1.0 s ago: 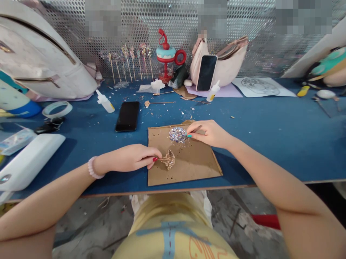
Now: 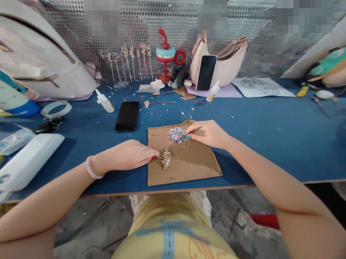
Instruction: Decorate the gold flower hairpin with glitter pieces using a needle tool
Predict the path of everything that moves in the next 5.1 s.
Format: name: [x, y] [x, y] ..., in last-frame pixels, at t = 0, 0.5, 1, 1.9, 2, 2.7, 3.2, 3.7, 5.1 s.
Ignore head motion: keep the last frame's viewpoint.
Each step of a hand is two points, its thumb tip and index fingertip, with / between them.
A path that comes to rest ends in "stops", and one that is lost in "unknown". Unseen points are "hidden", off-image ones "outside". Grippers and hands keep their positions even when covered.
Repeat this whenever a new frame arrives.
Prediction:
thin metal needle tool: [194, 131] [195, 130] [194, 131] [194, 132] [194, 132] [194, 131] [194, 132] [195, 130] [203, 126]
right hand: [187, 135]/[185, 137] [189, 134]/[186, 135] [188, 134]/[186, 138] [189, 133]/[186, 136] [189, 133]/[186, 136] [188, 133]/[186, 136] [190, 134]/[188, 137] [190, 133]/[188, 135] [197, 126]/[195, 130]

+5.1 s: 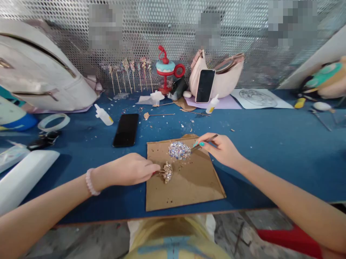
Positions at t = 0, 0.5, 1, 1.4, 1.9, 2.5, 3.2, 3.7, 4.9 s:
gold flower hairpin: [165, 172] [167, 165] [166, 160] [165, 161] [166, 162] [163, 161] [164, 162] [163, 166] [163, 166]
left hand: [154, 172]/[156, 171] [157, 164]/[161, 164] [155, 158]/[159, 160] [153, 160]/[159, 159] [154, 158]/[157, 161] [153, 159]/[154, 162] [152, 160]/[154, 163] [153, 161]/[150, 166] [157, 161]/[150, 167]
right hand: [198, 142]/[196, 145] [195, 138]/[192, 143] [195, 139]/[192, 144] [195, 139]/[191, 143] [197, 136]/[193, 143] [194, 134]/[193, 139] [193, 135]/[191, 141] [193, 137]/[190, 142] [192, 142]/[188, 145]

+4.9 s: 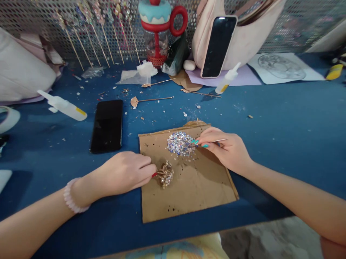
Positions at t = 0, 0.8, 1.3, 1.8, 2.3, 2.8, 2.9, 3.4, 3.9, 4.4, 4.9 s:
gold flower hairpin: [163, 174] [164, 175] [173, 178] stops
thin metal needle tool: [209, 142] [210, 141] [214, 145] [210, 143] [211, 152] [207, 146] [207, 147] [209, 146] [210, 146] [211, 147] [213, 146]
left hand: [154, 171]/[146, 174] [152, 170]/[147, 173] [162, 169]/[153, 174] [159, 168]/[153, 173] [159, 169]/[157, 172] stops
right hand: [201, 141]/[195, 145] [201, 141]/[196, 146] [199, 147]/[194, 136] [195, 146]/[189, 146] [196, 152]/[191, 154] [194, 145]/[190, 148] [194, 145]/[190, 148] [197, 141]/[192, 147] [199, 142]/[195, 148] stops

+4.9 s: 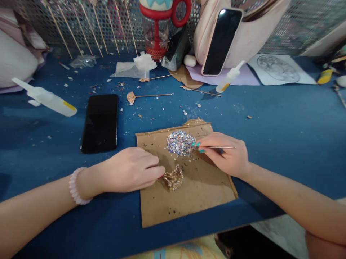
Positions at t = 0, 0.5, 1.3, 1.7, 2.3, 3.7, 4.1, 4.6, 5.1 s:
thin metal needle tool: [215, 147] [220, 147] [223, 163] [216, 175] [211, 178] [215, 176] [214, 176] [210, 177] [210, 177]
left hand: [157, 171]/[155, 172] [158, 171]/[154, 174] [158, 173]/[157, 172] [158, 174]/[160, 171] [160, 176]/[162, 171] [158, 178]/[159, 178] [160, 175]/[160, 173] stops
right hand: [201, 143]/[196, 149] [203, 144]/[198, 151] [203, 158]/[197, 166] [194, 171]/[194, 178] [191, 178]/[189, 182] [196, 174]/[194, 178] [197, 176]/[193, 181] [194, 178]/[190, 181] [194, 179]/[190, 182]

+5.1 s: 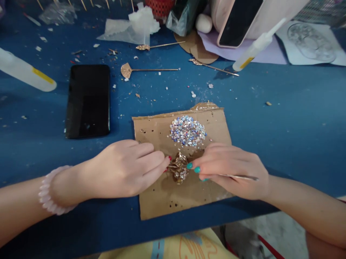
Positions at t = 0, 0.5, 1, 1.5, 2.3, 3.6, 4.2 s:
thin metal needle tool: [223, 174] [225, 173] [223, 174] [226, 174] [232, 141] [228, 128] [226, 128]
left hand: [160, 166]/[161, 163] [158, 165]/[161, 164] [158, 165]/[160, 164] [159, 165]/[162, 164] [163, 163]/[162, 161] stops
right hand: [203, 175]/[197, 177] [205, 174]/[199, 178] [203, 174]/[198, 177] [203, 172]/[199, 176] [210, 135]/[206, 143] [208, 124]/[202, 130] [209, 123]/[201, 130]

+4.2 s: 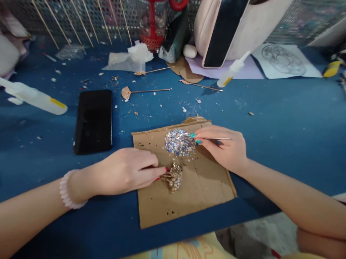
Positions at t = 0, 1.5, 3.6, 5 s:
thin metal needle tool: [212, 139] [211, 174] [208, 168] [209, 168]
left hand: [160, 171]/[159, 171] [156, 174]/[162, 172] [149, 178]/[146, 180] [152, 173]/[145, 177]
right hand: [198, 135]/[192, 140] [193, 173]/[192, 173] [190, 172]/[189, 170] [191, 172]/[190, 173]

